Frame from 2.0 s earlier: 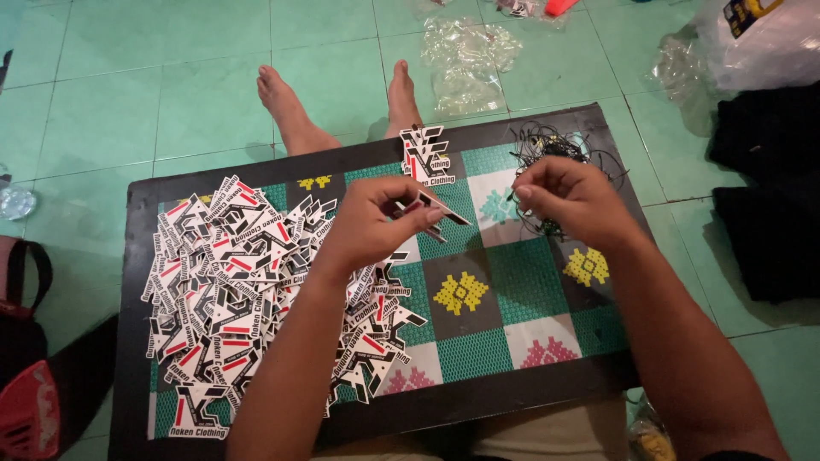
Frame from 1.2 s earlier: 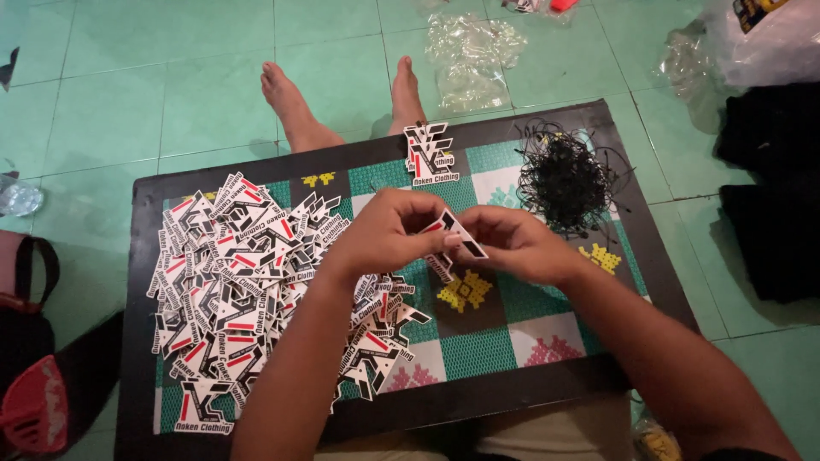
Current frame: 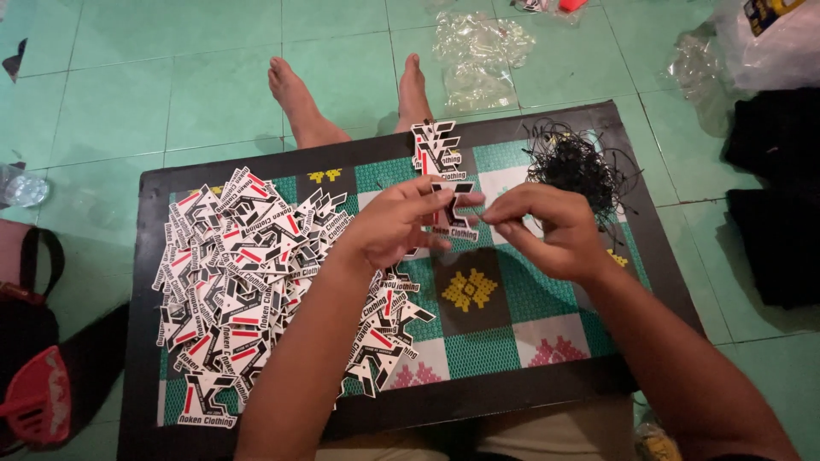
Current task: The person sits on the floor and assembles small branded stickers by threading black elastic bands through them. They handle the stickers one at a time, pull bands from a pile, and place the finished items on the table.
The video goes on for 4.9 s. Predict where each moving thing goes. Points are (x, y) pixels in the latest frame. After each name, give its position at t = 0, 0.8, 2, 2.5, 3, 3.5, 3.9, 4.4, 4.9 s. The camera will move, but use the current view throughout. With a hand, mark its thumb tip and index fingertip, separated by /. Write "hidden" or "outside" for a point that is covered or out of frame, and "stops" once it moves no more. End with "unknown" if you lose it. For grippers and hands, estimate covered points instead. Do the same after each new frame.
white, black and red branded sticker: (451, 211) (464, 244) (466, 216) (471, 211) (476, 217) (475, 221) (477, 226) (475, 216) (480, 220)
left hand: (453, 187)/(462, 196) (475, 245)/(481, 240) (469, 218)/(474, 212) (476, 215)/(474, 209) (485, 225)/(488, 208) (482, 230)/(485, 211) (493, 245)/(489, 218) (475, 223)/(482, 207) (486, 231)/(492, 207)
right hand: (495, 222)/(488, 215) (492, 225)/(470, 204) (521, 200)/(523, 198) (495, 206)/(497, 198) (499, 211)/(517, 198) (500, 216)/(511, 197) (493, 217)/(493, 208) (502, 204)/(497, 199) (496, 209)/(492, 206)

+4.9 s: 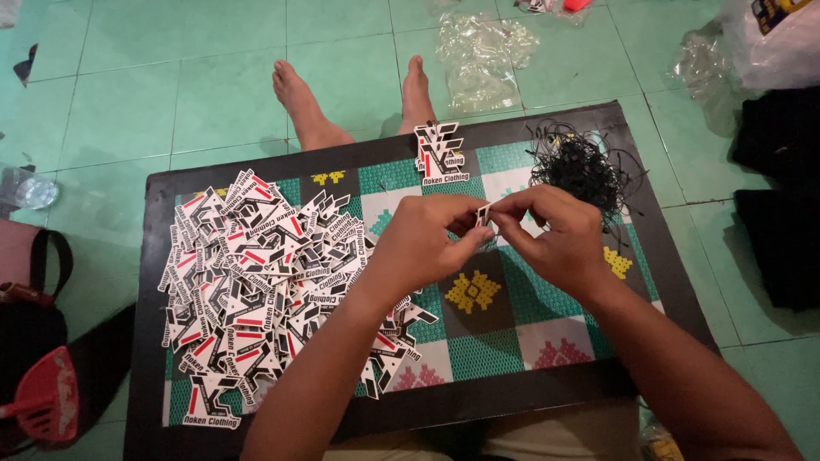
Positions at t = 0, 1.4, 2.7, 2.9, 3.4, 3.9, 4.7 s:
white, black and red branded sticker: (482, 219) (492, 223) (472, 240) (468, 246) (465, 228) (450, 200) (433, 178)
left hand: (488, 230)/(494, 206) (488, 235)/(496, 215) (380, 153)/(390, 157) (396, 174)/(398, 184) (484, 250)/(478, 208) (461, 203)/(452, 188) (438, 180)/(420, 170)
right hand: (498, 208)/(494, 205) (499, 227)/(498, 197) (495, 232)/(495, 229) (493, 234)/(489, 228) (494, 229)/(489, 213) (501, 170)/(476, 152) (453, 150)/(433, 108)

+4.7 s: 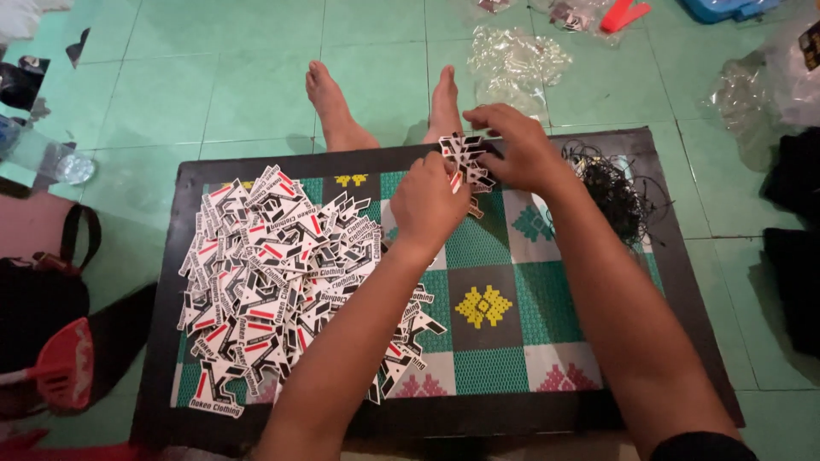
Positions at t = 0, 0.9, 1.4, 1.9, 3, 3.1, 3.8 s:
left hand: (466, 186)/(449, 174) (480, 195)/(438, 165) (465, 195)/(437, 168) (471, 190)/(435, 166) (459, 187)/(436, 165) (458, 186)/(437, 165) (462, 179)/(445, 145)
right hand: (483, 158)/(468, 115) (477, 161)/(459, 130) (478, 150)/(463, 137) (475, 150)/(468, 130) (474, 155)/(472, 144) (475, 153)/(474, 144) (471, 163)/(472, 156)

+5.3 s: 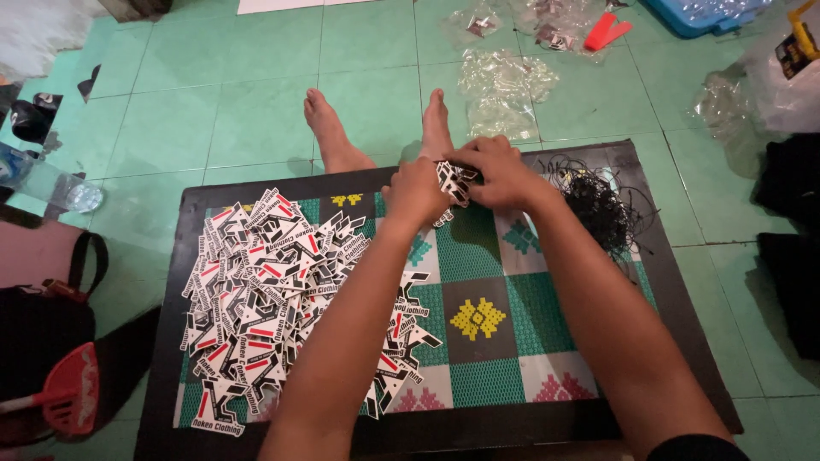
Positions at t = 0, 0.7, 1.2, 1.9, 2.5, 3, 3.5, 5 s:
stack of branded stickers with black bands: (452, 184) (453, 184) (454, 182) (451, 181) (467, 176) (465, 178) (465, 178) (435, 179)
left hand: (457, 200)/(430, 177) (457, 193)/(427, 177) (460, 190)/(434, 183) (447, 198)/(436, 174) (450, 196)/(461, 159) (444, 200)/(460, 149) (447, 199)/(463, 137) (437, 185)/(445, 159)
right hand: (470, 190)/(446, 159) (454, 214)/(460, 173) (456, 225)/(470, 186) (452, 214)/(453, 186) (473, 196)/(470, 175) (488, 205)/(483, 180) (472, 200)/(476, 165) (473, 189)/(477, 196)

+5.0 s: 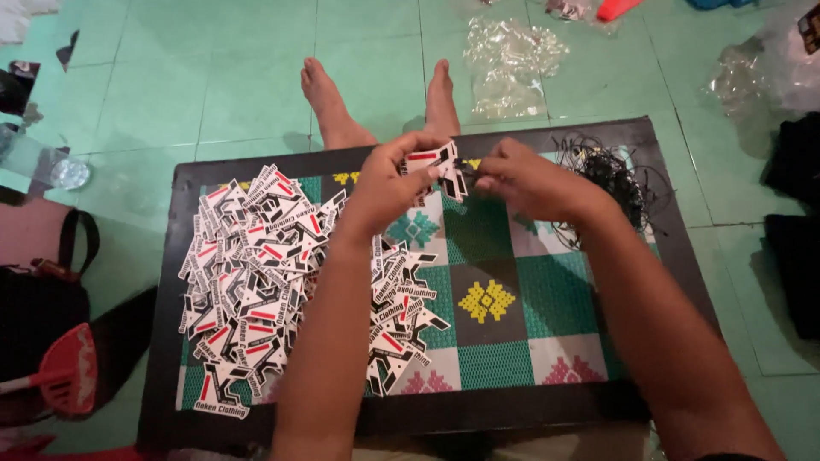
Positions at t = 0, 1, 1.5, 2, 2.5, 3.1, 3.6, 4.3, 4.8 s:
stack of branded stickers with black bands: (438, 169) (462, 174) (465, 168) (455, 160) (475, 180) (487, 195) (484, 197) (480, 194) (459, 183)
left hand: (440, 176)/(450, 149) (443, 199)/(482, 150) (476, 202)/(477, 152) (458, 192)/(459, 143) (473, 207)/(487, 155) (508, 224)/(511, 168) (505, 223)/(505, 169) (492, 219)/(493, 152) (475, 177)/(482, 137)
right hand: (479, 180)/(482, 187) (509, 131)/(499, 161) (522, 124)/(514, 158) (540, 117)/(539, 147) (532, 120)/(517, 149) (528, 127)/(515, 158) (531, 124)/(516, 153) (539, 105)/(533, 132) (505, 152)/(516, 105)

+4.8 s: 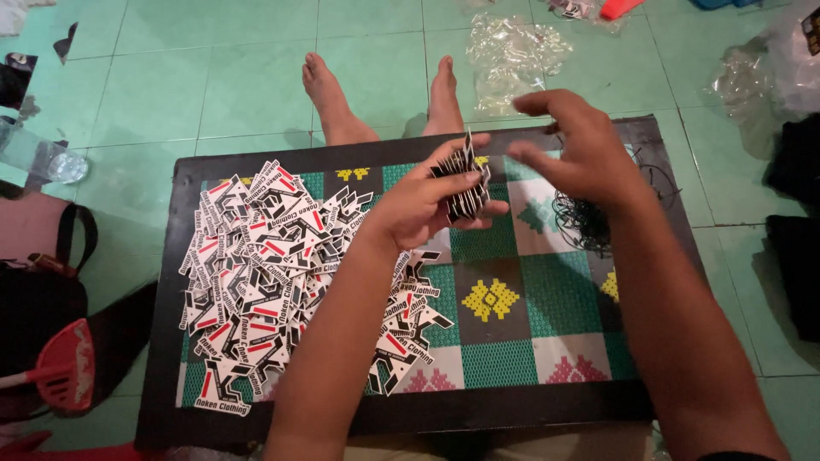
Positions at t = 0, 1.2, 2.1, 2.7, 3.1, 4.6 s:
stack of branded stickers with black bands: (464, 182) (502, 198) (452, 245) (440, 250) (436, 243) (443, 245)
left hand: (480, 176)/(487, 136) (502, 218)/(478, 141) (439, 250)/(443, 232) (460, 238)/(453, 234) (452, 237)/(444, 232) (451, 240)/(448, 232)
right hand: (510, 152)/(521, 105) (478, 242)/(510, 143) (428, 272)/(469, 213) (423, 294)/(455, 206) (444, 274)/(442, 200) (448, 273)/(451, 208)

